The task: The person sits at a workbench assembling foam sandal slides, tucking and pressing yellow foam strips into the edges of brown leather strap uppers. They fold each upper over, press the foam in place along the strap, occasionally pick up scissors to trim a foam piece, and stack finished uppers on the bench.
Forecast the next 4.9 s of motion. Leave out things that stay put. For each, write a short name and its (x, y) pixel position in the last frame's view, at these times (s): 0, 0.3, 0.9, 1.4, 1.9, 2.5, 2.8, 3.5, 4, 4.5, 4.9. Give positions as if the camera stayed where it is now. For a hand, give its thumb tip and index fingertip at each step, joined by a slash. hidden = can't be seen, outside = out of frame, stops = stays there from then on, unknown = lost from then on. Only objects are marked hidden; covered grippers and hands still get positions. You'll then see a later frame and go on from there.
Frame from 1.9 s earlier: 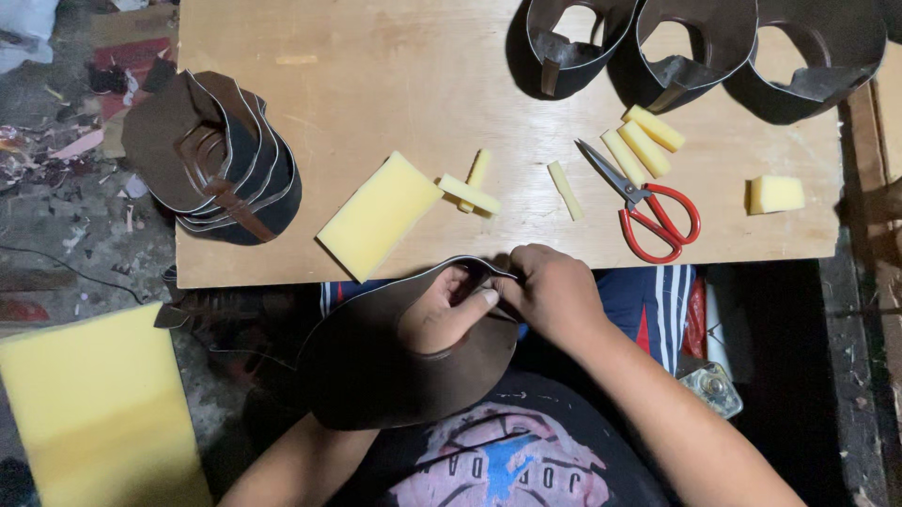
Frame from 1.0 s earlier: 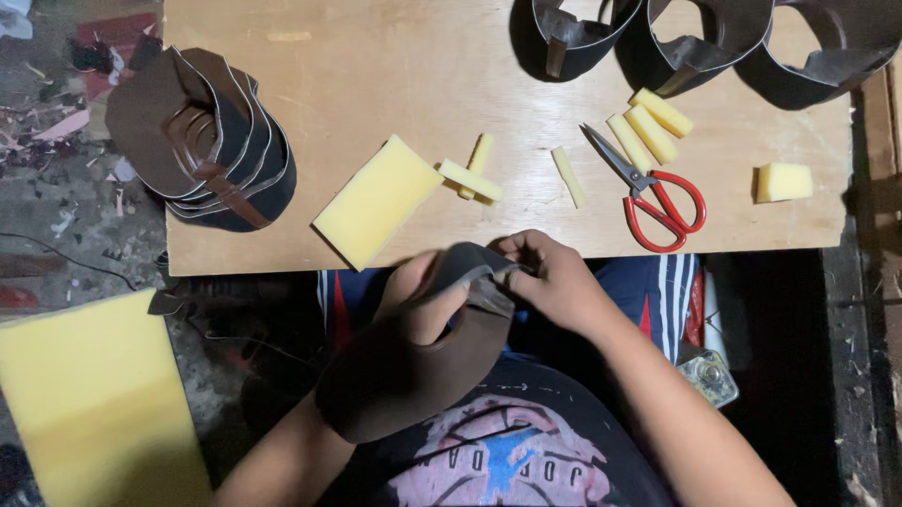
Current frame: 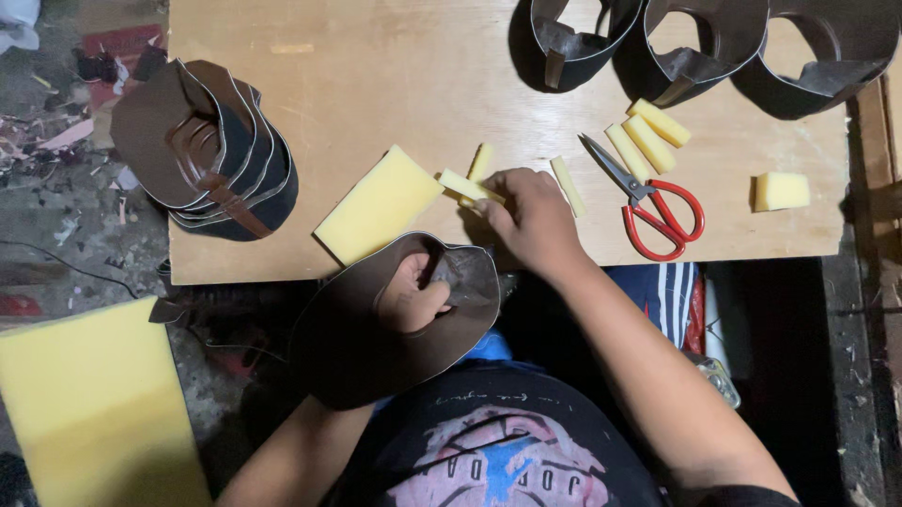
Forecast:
brown leather shoe upper: (392, 331) (396, 323) (406, 296) (418, 300) (413, 322) (423, 342) (403, 341) (411, 340) (407, 363) (414, 369) (437, 365)
yellow foam strip: (469, 189) (506, 151) (469, 248) (466, 255) (464, 261) (461, 262) (459, 262) (481, 287) (478, 287) (475, 284) (473, 281)
narrow yellow foam strip: (478, 172) (483, 148) stops
left hand: (445, 283)/(451, 266) (457, 278)/(465, 253) (470, 256)/(471, 236) (490, 286)/(483, 253) (460, 281)/(461, 245) (474, 316)/(466, 273) (469, 323)/(452, 274) (466, 287)/(475, 285) (458, 337)/(463, 331) (475, 342)/(478, 334) (483, 351)/(486, 341)
right hand: (481, 209)/(495, 188) (495, 179)/(510, 152) (475, 258)/(489, 258) (472, 248)/(485, 247) (477, 266)/(485, 251) (480, 277)/(492, 272) (476, 278)/(481, 261) (484, 284)/(479, 266) (492, 288)/(485, 265) (487, 294)/(484, 267) (475, 294)/(486, 267)

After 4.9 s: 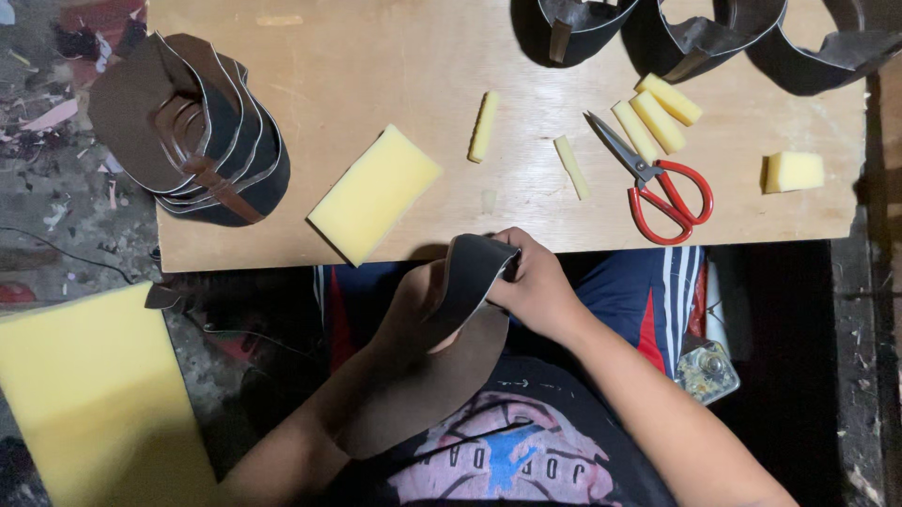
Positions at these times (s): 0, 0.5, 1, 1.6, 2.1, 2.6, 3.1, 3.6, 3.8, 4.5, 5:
brown leather shoe upper: (437, 352) (423, 337) (435, 332) (423, 311) (412, 296) (399, 296) (438, 323) (466, 337) (433, 309) (463, 289) (478, 308)
left hand: (483, 340)/(486, 329) (485, 318)/(486, 306) (463, 252)/(461, 240) (463, 280)/(463, 250) (462, 257)/(470, 247) (458, 249)/(462, 240) (482, 313)/(493, 286) (456, 264)/(463, 244) (475, 280)/(492, 260) (478, 287)/(488, 257) (475, 280)/(489, 272)
right hand: (475, 280)/(486, 252) (481, 267)/(489, 253) (473, 255)/(484, 242) (470, 256)/(480, 242) (470, 242)/(478, 227) (476, 250)/(478, 234) (491, 265)/(481, 258) (482, 281)/(490, 266) (480, 276)/(484, 253) (486, 270)/(509, 274) (488, 271)/(500, 250)

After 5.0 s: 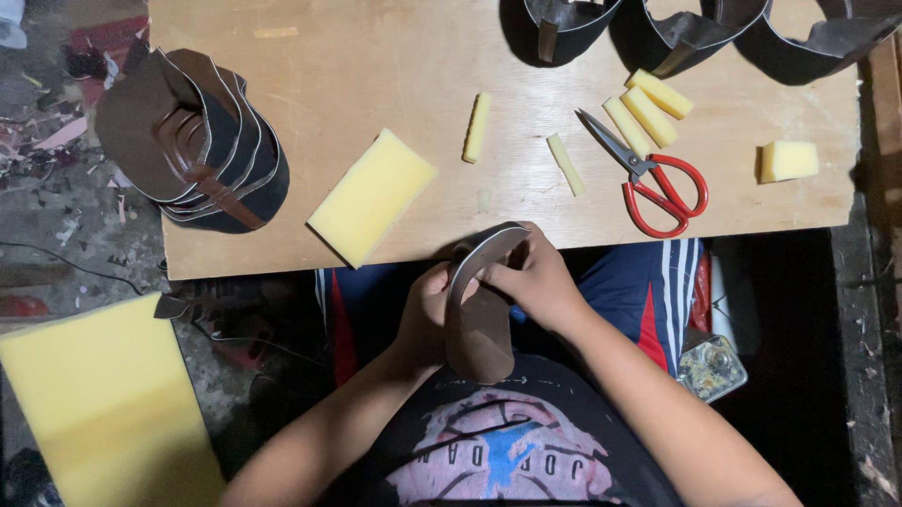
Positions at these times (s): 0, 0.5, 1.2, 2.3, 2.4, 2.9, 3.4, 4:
brown leather shoe upper: (479, 307) (485, 312) (456, 331) (438, 327) (440, 326) (447, 319) (468, 303) (470, 322)
left hand: (475, 280)/(489, 271) (444, 241)/(448, 228) (425, 219)/(445, 207) (424, 213)/(417, 199) (425, 210)/(418, 195) (416, 208)/(433, 198) (422, 208)/(449, 207) (447, 231)/(469, 227)
right hand: (488, 270)/(500, 249) (492, 279)/(505, 260) (477, 270)/(500, 248) (457, 254)/(471, 226) (451, 263)/(458, 238) (457, 256)/(466, 238) (475, 240)/(503, 227) (486, 255)/(493, 235)

